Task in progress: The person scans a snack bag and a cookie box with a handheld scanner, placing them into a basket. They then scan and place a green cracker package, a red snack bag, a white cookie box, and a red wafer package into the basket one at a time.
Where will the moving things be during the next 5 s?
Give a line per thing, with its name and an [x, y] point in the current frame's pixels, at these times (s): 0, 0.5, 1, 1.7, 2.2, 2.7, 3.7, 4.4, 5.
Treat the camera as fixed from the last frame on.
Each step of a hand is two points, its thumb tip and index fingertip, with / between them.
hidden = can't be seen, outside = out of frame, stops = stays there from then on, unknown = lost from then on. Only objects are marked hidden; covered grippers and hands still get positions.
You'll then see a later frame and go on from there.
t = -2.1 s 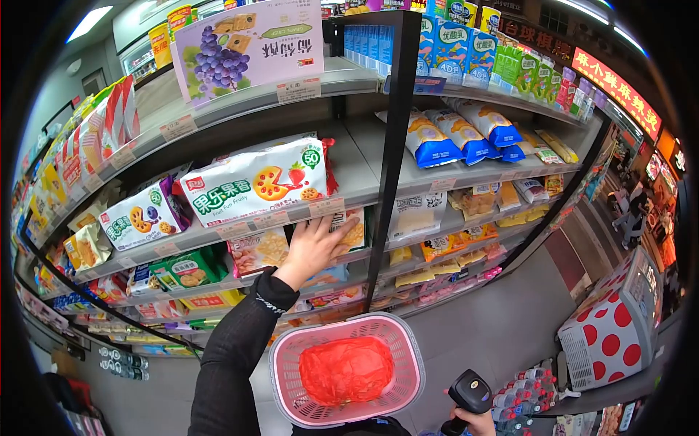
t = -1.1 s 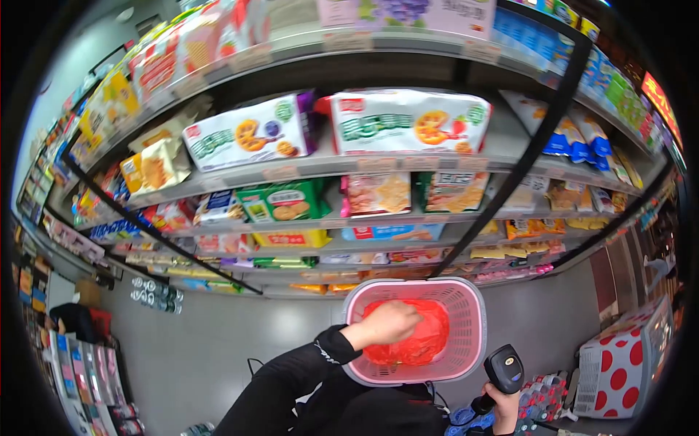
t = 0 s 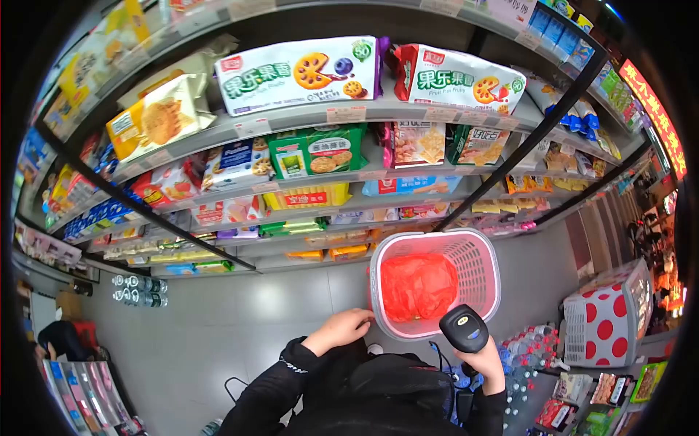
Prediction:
black handheld barcode scanner: [464, 330] [474, 356] [463, 342] [484, 325] [508, 322] [510, 320] [505, 264] [533, 257] [514, 257]
red plastic bag: [418, 287] [418, 287] [418, 287] [418, 287] [420, 283] [417, 283] [441, 273] [456, 274] [446, 278]
left hand: [369, 326]/[375, 317] [368, 356]/[371, 344] [337, 340]/[339, 330] [413, 304]/[413, 298] [416, 299]/[406, 298] [427, 299]/[419, 301] [418, 310]/[419, 299] [426, 293]/[421, 290] [399, 287]/[401, 276]
right hand: [455, 352]/[461, 335] [467, 376]/[471, 364] [455, 357]/[459, 351] [475, 337]/[477, 336] [506, 332]/[506, 321] [510, 330]/[507, 317] [504, 278]/[495, 270] [526, 270]/[523, 260] [513, 272]/[511, 264]

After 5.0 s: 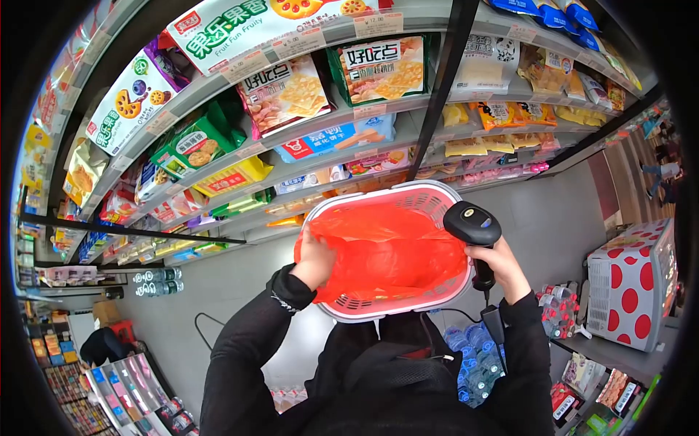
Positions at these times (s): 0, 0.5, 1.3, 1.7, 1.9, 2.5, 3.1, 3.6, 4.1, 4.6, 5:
black handheld barcode scanner: [472, 227] [472, 246] [477, 235] [467, 246] [473, 275] [382, 365] [353, 395] [275, 361] [192, 297] [195, 298] [204, 298]
left hand: [324, 265]/[331, 250] [417, 233]/[425, 232] [331, 284]/[330, 280] [329, 282]/[333, 280] [316, 291]/[328, 287] [244, 325]/[252, 315] [223, 356]/[226, 345] [185, 313]/[186, 299] [162, 227]/[153, 211] [171, 209]/[175, 199] [173, 216]/[172, 207]
right hand: [468, 250]/[468, 235] [463, 271]/[464, 251] [468, 254]/[469, 244] [454, 264]/[457, 257] [454, 290]/[464, 275] [364, 385]/[379, 355] [347, 412]/[358, 389] [271, 380]/[277, 353] [187, 318]/[195, 290] [188, 316]/[200, 292] [194, 318]/[209, 294]

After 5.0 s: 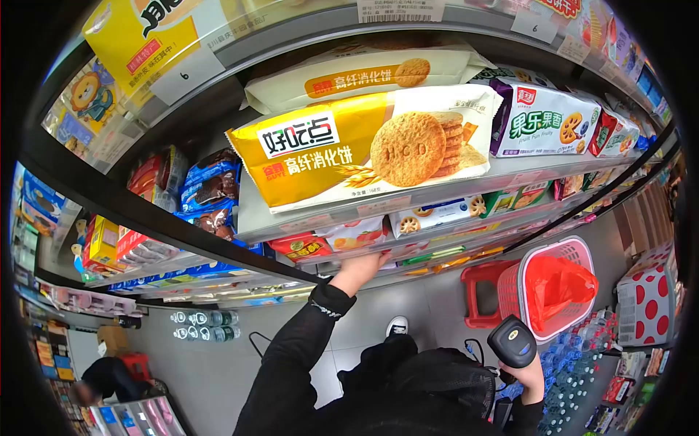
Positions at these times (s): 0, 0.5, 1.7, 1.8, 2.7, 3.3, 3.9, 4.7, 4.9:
black handheld barcode scanner: [512, 342] [515, 337] [536, 346] [539, 348] [590, 383] [598, 384] [602, 368] [594, 342] [602, 346]
red and white wafer package: [387, 258] [382, 258] [452, 299] [461, 299] [564, 372] [579, 379] [582, 352] [567, 318] [565, 319]
left hand: [388, 258]/[380, 245] [387, 265]/[388, 248] [440, 288]/[452, 274] [466, 288]/[482, 287] [566, 366]/[563, 372] [580, 371]/[579, 376] [582, 342]/[582, 355] [566, 309]/[567, 326] [560, 302]/[562, 316]
right hand: [498, 369]/[510, 338] [502, 364]/[512, 336] [521, 371]/[539, 331] [524, 373]/[540, 335] [581, 402]/[590, 380] [590, 401]/[598, 382] [593, 387]/[602, 366] [587, 364]/[595, 341] [595, 361]/[602, 340]

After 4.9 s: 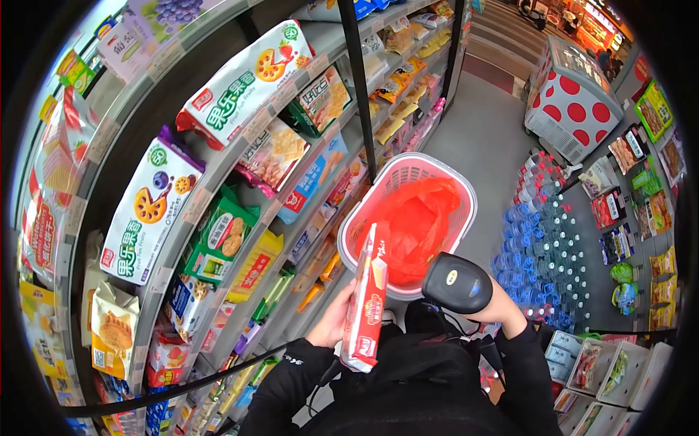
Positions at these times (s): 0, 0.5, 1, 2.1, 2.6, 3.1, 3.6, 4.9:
black handheld barcode scanner: [457, 284] [489, 203] [452, 189] [462, 195] [463, 196] [335, 313] [337, 319] [352, 303]
red plastic bag: [413, 226] [413, 226] [413, 226] [403, 228] [389, 226] stops
red and white wafer package: [367, 296] [420, 241] [411, 227] [412, 235] [412, 235] [412, 235] [412, 235] hidden
left hand: [353, 281]/[377, 287] [403, 235]/[413, 237] [396, 235]/[402, 235] [421, 255]/[419, 257] [391, 280]/[386, 266] [228, 331]/[219, 327] [222, 332]/[217, 327] [253, 359]/[247, 337]
right hand: [455, 313]/[451, 277] [490, 223]/[485, 206] [458, 203]/[450, 194] [465, 213]/[460, 201] [461, 222]/[461, 203] [345, 333]/[332, 307] [342, 341]/[333, 313] [359, 332]/[349, 295]

